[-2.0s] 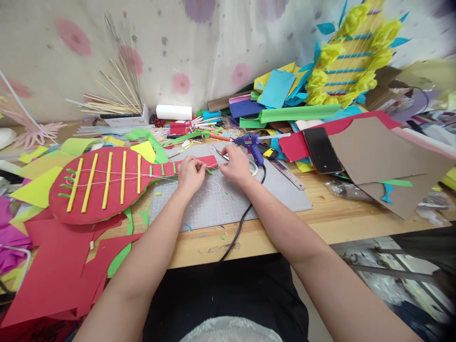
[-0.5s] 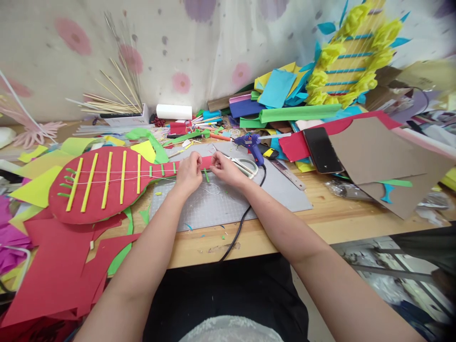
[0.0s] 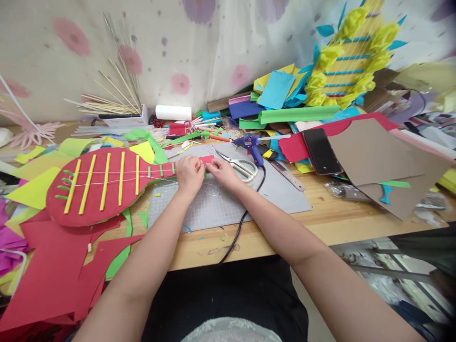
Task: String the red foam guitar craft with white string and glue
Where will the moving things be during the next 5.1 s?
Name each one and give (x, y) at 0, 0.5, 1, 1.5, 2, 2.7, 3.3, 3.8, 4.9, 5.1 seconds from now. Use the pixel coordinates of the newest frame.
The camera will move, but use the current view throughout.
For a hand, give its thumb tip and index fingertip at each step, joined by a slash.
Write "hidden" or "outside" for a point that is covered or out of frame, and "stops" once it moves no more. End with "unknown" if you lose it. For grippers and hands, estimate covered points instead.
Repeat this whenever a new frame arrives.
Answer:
blue hot glue gun: (249, 145) (249, 145) (249, 145) (249, 145) (249, 145) (249, 145) (249, 145) (249, 144) (236, 155) (235, 154)
small green foam strip: (206, 174) (204, 175) (203, 169) (203, 174) (206, 165) (211, 164) (205, 164) stops
left hand: (200, 163)/(197, 171) (199, 167)/(199, 173) (197, 163)/(191, 170) (196, 169)/(195, 172) (193, 156)/(194, 165) (210, 165)/(210, 167) (204, 163)/(202, 164) (206, 165)/(206, 167) (207, 169)/(208, 170) (207, 169)/(209, 170)
right hand: (206, 164)/(215, 170) (205, 164)/(214, 168) (203, 164)/(214, 169) (203, 167)/(213, 170) (207, 156)/(212, 165) (212, 154)/(216, 163) (232, 165)/(233, 165) (245, 153)/(250, 154) (230, 164)/(239, 167) (230, 164)/(239, 167)

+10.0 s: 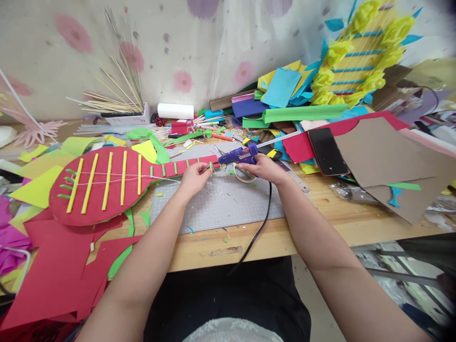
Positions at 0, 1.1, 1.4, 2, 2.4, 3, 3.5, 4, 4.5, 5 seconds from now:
white-handled scissors: (239, 171) (239, 171) (239, 171) (239, 171) (239, 171) (240, 165) (245, 162) (211, 158) stops
blue hot glue gun: (241, 155) (240, 155) (242, 155) (256, 146) stops
small green foam strip: (211, 168) (211, 169) (212, 169) (205, 163) (202, 163) stops
left hand: (214, 170)/(213, 170) (214, 171)/(213, 170) (213, 170)/(214, 171) (207, 163)/(206, 162) (204, 162)/(201, 162) (197, 161)/(197, 159) (195, 156)/(197, 157) (199, 157)/(201, 156) (194, 161)/(194, 155) (203, 168)/(197, 159)
right hand: (236, 165)/(239, 163) (236, 165)/(239, 165) (238, 164)/(241, 164) (249, 154)/(256, 152) (255, 168)/(265, 160) (240, 171)/(242, 168) (231, 169)/(240, 164) (193, 172)/(208, 160) (196, 172)/(209, 163) (193, 170)/(209, 162)

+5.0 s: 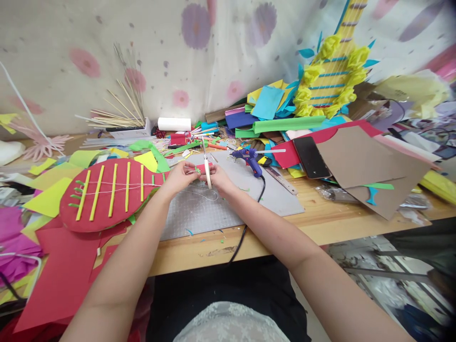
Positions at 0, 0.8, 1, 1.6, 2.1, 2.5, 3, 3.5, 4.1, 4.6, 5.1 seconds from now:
white-handled scissors: (207, 168) (218, 174) (217, 174) (217, 173) (216, 173) (215, 172) (217, 173) (232, 173) (233, 178) stops
small green foam strip: (198, 172) (188, 171) (187, 171) (188, 171) (188, 171) (188, 171) (188, 170) (187, 171) (199, 170) (200, 167) (209, 160)
left hand: (201, 175)/(195, 168) (190, 170)/(183, 161) (187, 170)/(182, 159) (189, 170)/(184, 157) (189, 170)/(184, 158) (190, 170)/(184, 158) (191, 170)/(184, 159) (189, 164)/(180, 153) (199, 168)/(189, 156) (194, 164)/(185, 155) (191, 179)/(193, 178)
right hand: (192, 177)/(206, 170) (219, 183)/(225, 169) (218, 183)/(223, 166) (216, 181)/(222, 166) (213, 182)/(219, 164) (212, 180)/(217, 163) (214, 180)/(220, 165) (232, 176)/(240, 166) (202, 179)/(205, 159) (199, 175)/(201, 152) (206, 166)/(210, 147)

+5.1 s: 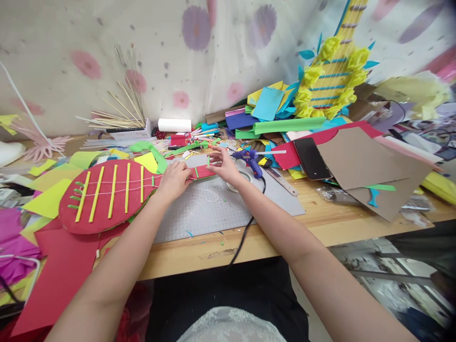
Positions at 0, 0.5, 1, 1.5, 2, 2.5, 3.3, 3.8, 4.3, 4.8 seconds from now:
small green foam strip: (209, 161) (213, 164) (213, 167) (212, 167) (211, 167) (212, 169) (211, 169) (211, 169) (211, 170) (202, 175)
white string: (135, 187) (134, 187) (135, 187) (134, 188) (115, 190) (132, 189) (136, 188) (135, 189) (135, 190) (137, 187)
left hand: (191, 180)/(193, 179) (202, 175)/(198, 172) (198, 178)/(194, 165) (194, 174)/(192, 165) (160, 191)/(161, 187) (172, 184)/(170, 185) (199, 174)/(198, 174) (199, 176)/(196, 177) (194, 173)/(195, 170) (199, 180)/(194, 161)
right hand: (206, 168)/(210, 149) (212, 171)/(212, 151) (215, 174)/(208, 155) (216, 172)/(206, 154) (211, 175)/(211, 154) (211, 177)/(210, 155) (214, 175)/(211, 156) (213, 177)/(211, 157) (192, 184)/(194, 176) (206, 176)/(209, 180)

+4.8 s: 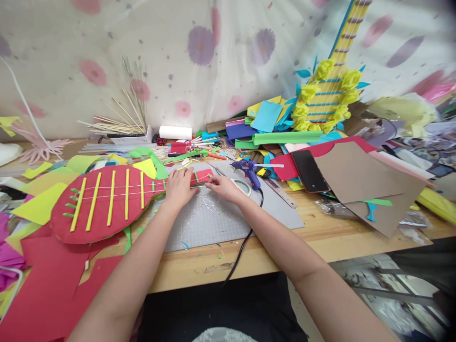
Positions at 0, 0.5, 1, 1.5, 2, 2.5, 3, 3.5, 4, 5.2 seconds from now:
left hand: (198, 188)/(194, 169) (194, 188)/(192, 168) (192, 188)/(192, 170) (195, 190)/(194, 171) (197, 191)/(196, 172) (193, 186)/(193, 175) (195, 188)/(195, 173) (209, 184)/(201, 168) (205, 183)/(200, 170) (206, 184)/(206, 168)
right hand: (205, 185)/(209, 189) (210, 184)/(213, 189) (214, 203)/(216, 206) (208, 191)/(208, 191) (210, 186)/(213, 188) (211, 186)/(213, 187) (209, 183)/(213, 188) (206, 179)/(214, 182) (213, 178)/(212, 177) (221, 182)/(212, 173)

